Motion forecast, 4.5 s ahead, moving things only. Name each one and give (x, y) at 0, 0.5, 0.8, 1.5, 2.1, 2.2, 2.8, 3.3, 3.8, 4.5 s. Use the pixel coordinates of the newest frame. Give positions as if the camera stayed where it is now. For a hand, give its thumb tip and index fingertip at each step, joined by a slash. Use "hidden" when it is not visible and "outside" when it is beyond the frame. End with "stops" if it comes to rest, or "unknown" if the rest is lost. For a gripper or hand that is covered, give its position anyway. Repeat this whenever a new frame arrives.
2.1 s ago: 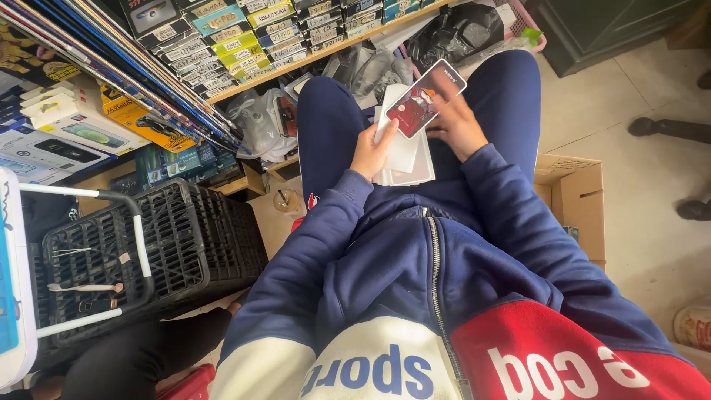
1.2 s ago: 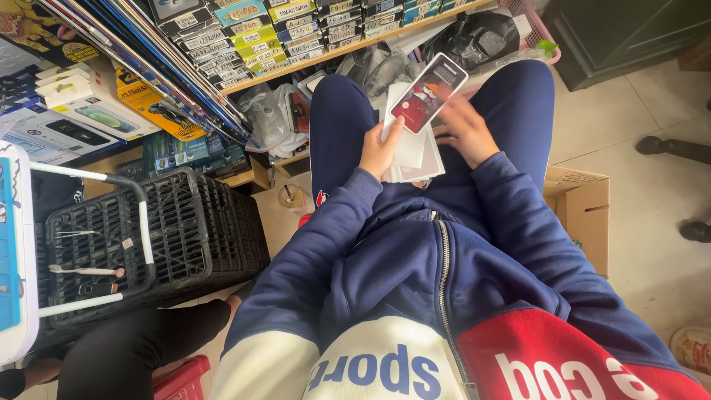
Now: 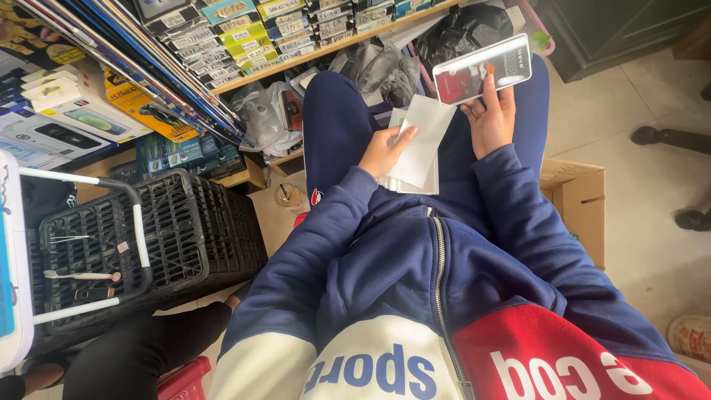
red and black screen protector: (482, 69) (462, 82) (465, 88) (417, 140) hidden hidden hidden hidden hidden hidden
translucent white sleeve: (421, 140) (416, 146) (420, 145) (416, 142) (604, 133) (592, 174) (533, 245) hidden hidden hidden
stack of white sleeved screen protectors: (414, 178) (416, 177) (418, 178) (417, 173) (406, 145) (410, 148) (416, 149) (409, 146) (416, 152) (395, 145)
left hand: (415, 130)/(421, 133) (414, 129)/(416, 130) (420, 127)/(421, 126) (415, 123)/(416, 122) (406, 132)/(411, 122) (410, 133)/(416, 124) (418, 133)/(423, 125) (403, 135)/(411, 120) (420, 133)/(417, 114) (409, 125)/(407, 120)
right hand: (489, 79)/(489, 67) (469, 85)/(465, 85) (464, 90)/(460, 86) (434, 111)/(433, 107) (642, 143)/(644, 151) (623, 184)/(623, 187) (535, 254)/(538, 251) (570, 121)/(573, 111) (447, 103)/(447, 95) (455, 87)/(438, 97)

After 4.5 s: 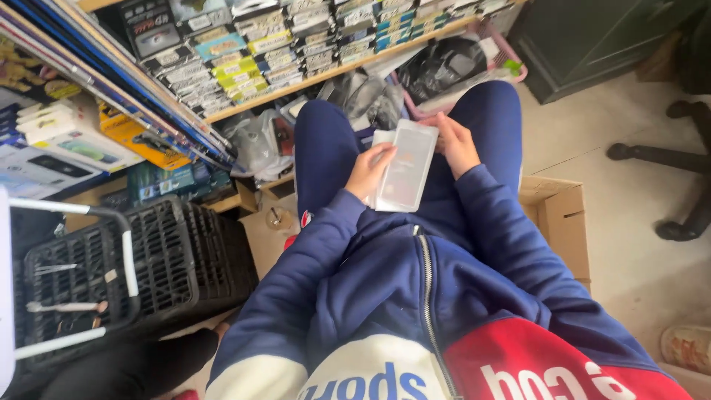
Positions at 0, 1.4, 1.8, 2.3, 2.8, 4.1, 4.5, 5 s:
stack of white sleeved screen protectors: (384, 169) (397, 198) (399, 194) (397, 189) (396, 188) stops
red and black screen protector: (408, 166) (402, 172) (426, 143) (464, 102) (424, 124) (423, 127) (419, 127) (413, 124)
translucent white sleeve: (407, 168) (401, 174) (412, 158) (400, 161) (396, 163) stops
left hand: (397, 150)/(395, 145) (409, 156)/(409, 157) (410, 160)/(409, 160) (402, 147)/(401, 153) (402, 145)/(402, 157) (398, 148)/(401, 152) (392, 147)/(400, 147) (389, 145)/(396, 143)
right hand: (438, 114)/(423, 123) (418, 138)/(418, 143) (450, 114)/(446, 121) (484, 101)/(480, 102) (446, 116)/(460, 97) (425, 127)/(432, 101) (422, 130)/(424, 102) (419, 130)/(421, 106)

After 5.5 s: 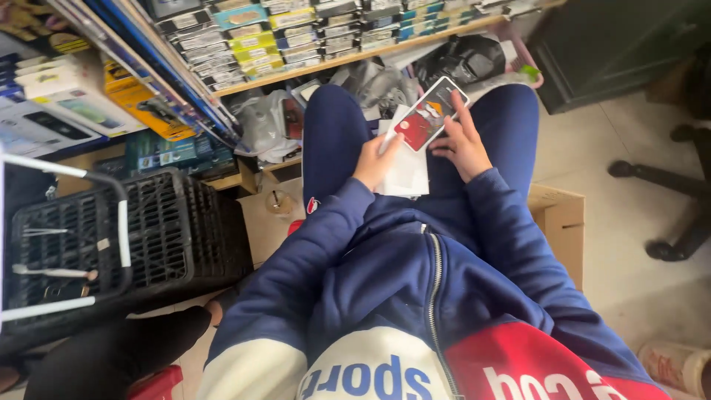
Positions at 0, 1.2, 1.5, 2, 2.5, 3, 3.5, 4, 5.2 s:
red and black screen protector: (431, 113) (431, 112) (442, 122) (441, 123) (441, 115) (433, 118) stops
right hand: (443, 121)/(448, 99) (420, 144)/(406, 127) (452, 118)/(467, 93) (440, 123)/(444, 101) (427, 135)/(423, 117) (426, 137)/(425, 108) (415, 144)/(400, 132) (427, 132)/(419, 112) (431, 129)/(429, 107)

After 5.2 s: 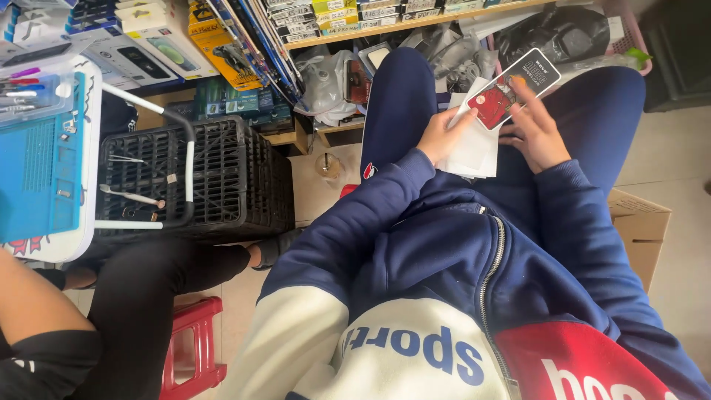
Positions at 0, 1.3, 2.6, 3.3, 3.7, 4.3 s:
red and black screen protector: (512, 89) (515, 88) (528, 93) (556, 84) (555, 79) (547, 82)
translucent white sleeve: (471, 131) (472, 131) (480, 135) (473, 148) stops
left hand: (481, 108)/(484, 116) (478, 108)/(485, 108) (496, 114)/(493, 127) (477, 121)/(473, 129) (488, 119)/(484, 124) (485, 118)/(486, 132)
right hand: (512, 104)/(514, 78) (529, 94)/(551, 62) (535, 95)/(538, 86) (563, 91)/(556, 86) (562, 89)/(559, 80) (556, 92)/(549, 83)

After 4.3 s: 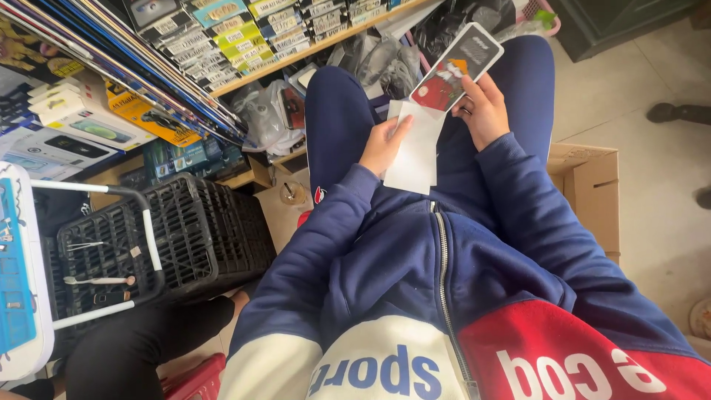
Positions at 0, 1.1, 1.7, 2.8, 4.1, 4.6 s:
stack of white sleeved screen protectors: (410, 167) (408, 169) (411, 141) (413, 136) (407, 162) (413, 165)
red and black screen protector: (455, 71) (414, 135) hidden hidden hidden hidden
translucent white sleeve: (414, 147) (412, 139) (524, 86) hidden hidden hidden
white screen protector with gold logo: hidden hidden hidden hidden (421, 129) (442, 106)
left hand: (410, 118)/(417, 129) (411, 114)/(413, 119) (412, 126)/(416, 117) (413, 125)/(421, 112) (424, 124)/(418, 120) (427, 126)/(423, 127)
right hand: (465, 78)/(457, 71) (432, 113)/(430, 90) (561, 75)/(568, 69) (597, 151)/(598, 144) (430, 103)/(433, 108) (467, 73)/(459, 77)

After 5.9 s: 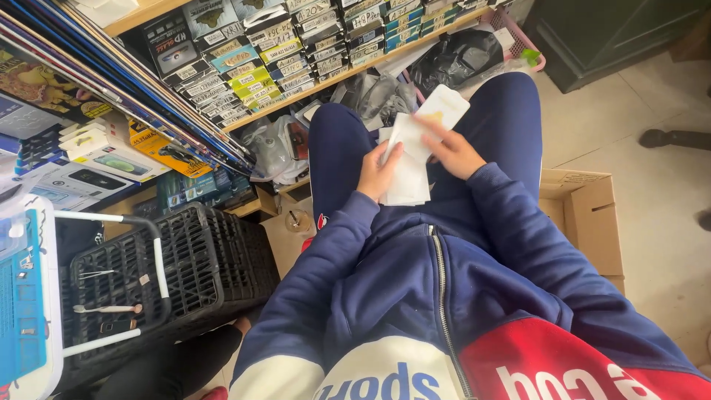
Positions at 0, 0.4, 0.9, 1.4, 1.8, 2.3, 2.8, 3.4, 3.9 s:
white screen protector with gold logo: (432, 121) (435, 124) (428, 121) (427, 120) (417, 111) (424, 116) (433, 124) stops
left hand: (407, 142)/(404, 138) (408, 143)/(407, 138) (405, 143)/(404, 137) (402, 140)/(401, 135) (392, 137)/(391, 132) (399, 142)/(397, 135) (406, 144)/(406, 138) stops
right hand: (425, 133)/(419, 119) (449, 112)/(455, 90) (446, 117)/(452, 94) (446, 116)/(449, 95) (417, 146)/(405, 146) (421, 142)/(412, 127) (433, 131)/(434, 107) (423, 149)/(417, 129) (423, 144)/(417, 123)

